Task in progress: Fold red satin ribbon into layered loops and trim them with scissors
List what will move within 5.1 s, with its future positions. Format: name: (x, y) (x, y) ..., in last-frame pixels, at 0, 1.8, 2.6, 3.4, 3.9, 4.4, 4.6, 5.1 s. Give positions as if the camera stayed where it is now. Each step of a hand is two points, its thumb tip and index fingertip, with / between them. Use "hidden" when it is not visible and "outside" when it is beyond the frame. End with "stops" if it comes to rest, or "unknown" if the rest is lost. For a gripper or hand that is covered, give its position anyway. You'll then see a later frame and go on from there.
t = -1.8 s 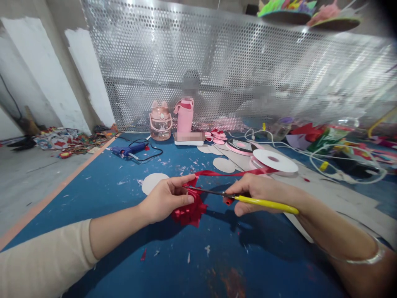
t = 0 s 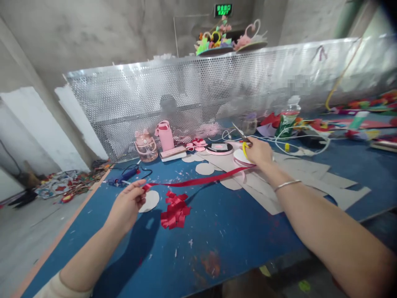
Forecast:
scissors with yellow and red handles: (244, 143) (217, 179) hidden (207, 198) (206, 199) stops
red satin ribbon strip: (195, 181) (190, 189) stops
white spool of red ribbon: (244, 157) (253, 158) stops
left hand: (147, 190)/(145, 182) (173, 199)/(173, 185) (174, 205)/(175, 187) (177, 211)/(179, 190) (178, 212)/(180, 191) (177, 213)/(180, 192) (177, 213)/(181, 192) (177, 212)/(181, 195)
right hand: (237, 144)/(240, 139) (204, 184)/(207, 187) unknown

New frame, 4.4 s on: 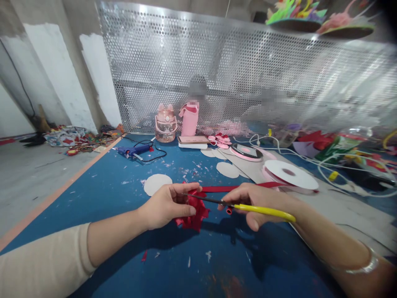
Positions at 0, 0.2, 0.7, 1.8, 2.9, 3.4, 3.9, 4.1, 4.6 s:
scissors with yellow and red handles: (239, 207) (237, 207) (237, 205) (246, 174) (238, 196) (231, 198) (244, 195) (250, 194) (250, 200)
red satin ribbon strip: (220, 189) (220, 189) (220, 189) (216, 187) (226, 172) stops
left hand: (199, 214)/(202, 188) (199, 214)/(203, 189) (200, 212)/(204, 192) (195, 200)/(197, 184) (198, 191)/(205, 181) (198, 194)/(205, 182) (197, 199)/(205, 185) (190, 199)/(205, 183) (196, 185)/(202, 180)
right hand: (250, 233)/(221, 212) (239, 232)/(223, 213) (240, 216)/(221, 215) (233, 183)/(226, 170) (232, 205)/(240, 211) (228, 209)/(230, 214) (250, 205)/(232, 210) (265, 200)/(237, 209) (268, 211)/(235, 211)

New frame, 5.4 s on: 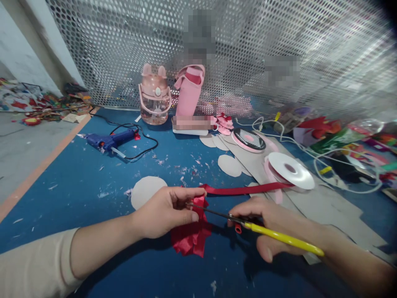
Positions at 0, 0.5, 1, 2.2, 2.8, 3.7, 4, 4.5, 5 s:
scissors with yellow and red handles: (249, 225) (248, 226) (265, 234) (265, 232) (253, 230) (252, 236) (252, 238) (271, 240) (283, 188)
red satin ribbon strip: (239, 190) (239, 191) (241, 191) (235, 182) (237, 184) (241, 194) (245, 197) (233, 206) (274, 204)
white spool of red ribbon: (290, 170) (290, 170) (290, 170) (290, 170) (290, 170) (290, 170) (290, 170) (290, 170) (283, 162)
left hand: (204, 220)/(209, 194) (202, 222)/(209, 194) (191, 225)/(208, 195) (204, 211)/(207, 190) (204, 217)/(208, 193) (203, 220)/(207, 204) (202, 210)/(199, 223) (199, 204)/(200, 212) (208, 205)/(203, 199)
right hand: (258, 263)/(234, 226) (256, 262)/(239, 232) (297, 278)/(248, 241) (279, 271)/(249, 237) (252, 263)/(255, 243) unknown

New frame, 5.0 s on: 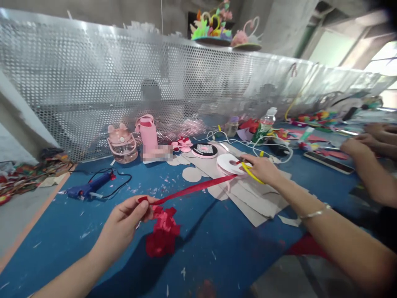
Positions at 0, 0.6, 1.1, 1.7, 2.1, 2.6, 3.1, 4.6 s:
scissors with yellow and red handles: (221, 178) (231, 159) (185, 213) (195, 197) (199, 191) (202, 184) (218, 201) hidden
red satin ribbon strip: (194, 189) (193, 196) (176, 217) (185, 206) (184, 202) (180, 187) stops
left hand: (149, 202)/(154, 203) (143, 227)/(144, 230) (150, 235)/(153, 234) (156, 240)/(162, 232) (165, 212)/(165, 198) (160, 206)/(162, 200) (161, 211)/(166, 197) (163, 212)/(167, 198)

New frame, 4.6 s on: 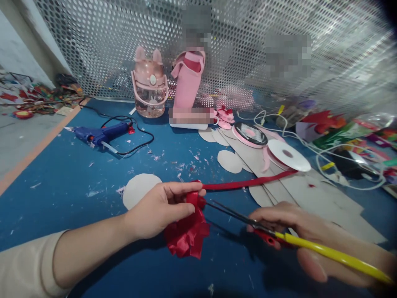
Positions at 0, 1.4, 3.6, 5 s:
scissors with yellow and red handles: hidden (257, 231) (273, 246) (284, 231)
red satin ribbon strip: (239, 185) (239, 185) (247, 186) (244, 181)
left hand: (199, 208)/(205, 187) (202, 230)/(210, 198) (210, 235)/(215, 204) (198, 200)/(201, 192)

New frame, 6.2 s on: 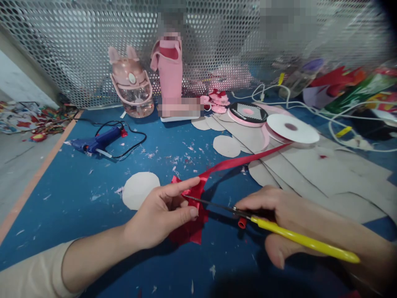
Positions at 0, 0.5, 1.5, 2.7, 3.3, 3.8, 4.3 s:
scissors with yellow and red handles: (259, 221) (256, 223) (245, 221) hidden hidden hidden hidden
red satin ribbon strip: (236, 162) (239, 167) (238, 174) (250, 188) (262, 169) (266, 167) (269, 183)
white spool of red ribbon: (291, 128) (291, 128) (291, 128) (291, 128) (291, 128) (299, 124) (310, 119)
left hand: (200, 210)/(200, 180) (201, 221)/(204, 186) (200, 199)/(196, 216) (204, 211)/(199, 206) (217, 191)/(213, 186) (214, 184)/(214, 188) (218, 208)/(214, 216)
right hand: (264, 272)/(256, 229) (260, 268)/(258, 235) (247, 220)/(221, 230) (294, 144)/(284, 144) (334, 184)/(340, 192) unknown

